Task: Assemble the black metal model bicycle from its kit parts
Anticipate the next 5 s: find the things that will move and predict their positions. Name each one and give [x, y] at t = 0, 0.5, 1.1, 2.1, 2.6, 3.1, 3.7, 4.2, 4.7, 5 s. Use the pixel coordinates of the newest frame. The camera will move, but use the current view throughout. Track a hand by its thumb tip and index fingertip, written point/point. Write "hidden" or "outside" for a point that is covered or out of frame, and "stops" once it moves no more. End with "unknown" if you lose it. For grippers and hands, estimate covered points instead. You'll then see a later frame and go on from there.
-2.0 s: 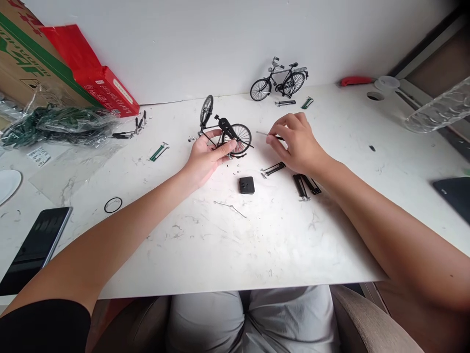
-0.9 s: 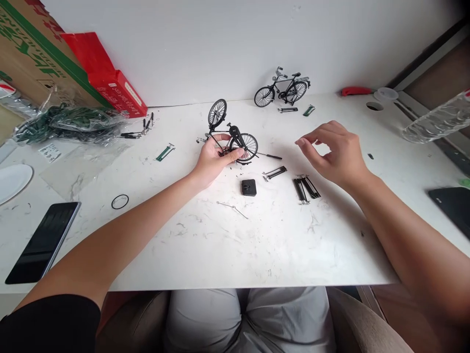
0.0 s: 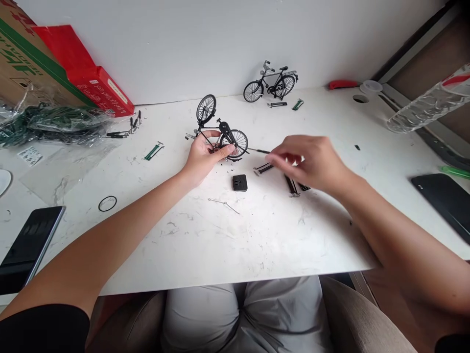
thin bent metal wire stay: [225, 204] [225, 204] [224, 199] [223, 199] [224, 198] [221, 202] [225, 203] [229, 198] [241, 185] [243, 177]
right hand: [266, 161]/[269, 166] [235, 211]/[238, 209] [237, 198]/[232, 195] [238, 194]/[229, 191] [239, 188]/[235, 186] [231, 210]/[223, 200] [233, 208]/[229, 206] [238, 197]/[232, 199] [256, 180]/[234, 182] [257, 164]/[249, 166]

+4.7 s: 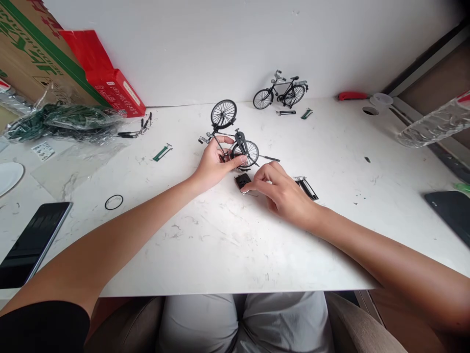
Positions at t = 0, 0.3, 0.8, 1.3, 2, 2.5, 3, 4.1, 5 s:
partly assembled black model bicycle: [234, 138] [234, 138] [234, 138] [234, 139] [235, 140] [236, 139] [237, 138] [241, 140] [244, 141]
thin bent metal wire stay: [248, 191] [251, 183] [252, 182] [252, 181] stops
left hand: [249, 157]/[232, 143] [248, 158]/[232, 143] [248, 158]/[233, 144] [247, 160]/[234, 145] [248, 161]/[234, 145] [249, 162]/[235, 146] [252, 163]/[237, 144] [253, 168]/[239, 147] [254, 173]/[240, 149]
right hand: [263, 187]/[241, 188] [266, 171]/[257, 173] [268, 160]/[263, 165] [264, 166]/[265, 168] [264, 169]/[261, 161] [263, 169]/[262, 169] [261, 172]/[261, 173] stops

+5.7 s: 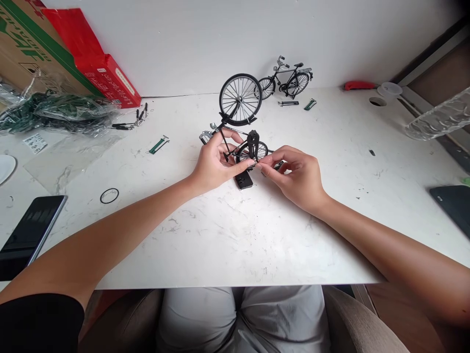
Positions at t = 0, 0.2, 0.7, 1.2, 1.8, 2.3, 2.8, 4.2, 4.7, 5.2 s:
partly assembled black model bicycle: [244, 131] [235, 126] [226, 117] [228, 118] [231, 121] [237, 125] [236, 129] [233, 128] [215, 121] [217, 121]
left hand: [253, 165]/[241, 140] [251, 160]/[236, 133] [248, 159]/[231, 129] [251, 157]/[233, 131] [249, 154]/[233, 131] [250, 160]/[237, 138] [251, 160]/[236, 133] [250, 161]/[233, 132] [242, 147]/[218, 123] [244, 148]/[220, 123]
right hand: [259, 164]/[261, 168] [260, 161]/[263, 165] [257, 164]/[263, 168] [257, 165]/[265, 171] [260, 162]/[264, 163] [262, 162]/[266, 159] [260, 172]/[255, 147] [294, 136]/[287, 130] [266, 168]/[262, 165] [269, 164]/[263, 157]

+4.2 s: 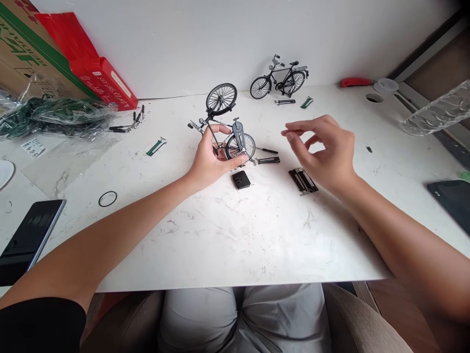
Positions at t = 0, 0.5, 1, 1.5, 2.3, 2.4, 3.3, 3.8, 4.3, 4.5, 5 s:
partly assembled black model bicycle: [229, 128] [211, 122] [213, 121] [213, 122] [216, 121] [217, 121] [218, 122] [223, 122] [226, 123] stops
black and silver miniature bicycle pump: [267, 160] [267, 161] [268, 161] [288, 150] [287, 162] stops
left hand: [247, 160]/[229, 133] [238, 147]/[214, 124] [240, 148]/[216, 124] [240, 148]/[218, 125] [242, 152]/[220, 127] [241, 152]/[220, 127] [241, 152]/[221, 127] [242, 152]/[225, 131] [245, 156]/[228, 129] stops
right hand: [290, 134]/[283, 129] [263, 167]/[259, 165] [266, 163]/[260, 157] [291, 143]/[284, 141] [301, 168]/[313, 163] [309, 173]/[318, 165] [305, 179]/[326, 165] [342, 190]/[357, 185] [357, 194]/[368, 196] stops

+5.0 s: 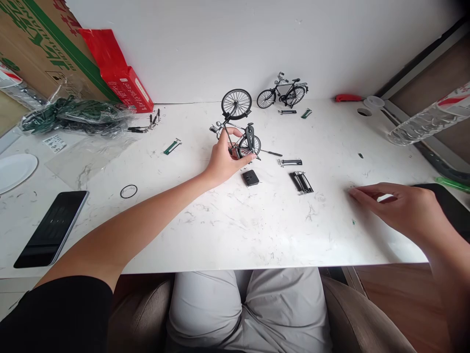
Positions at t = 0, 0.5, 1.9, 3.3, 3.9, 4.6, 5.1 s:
right hand: [350, 194]/[359, 196] [331, 149]/[334, 152] [259, 148]/[258, 151] [258, 150]/[259, 155] stops

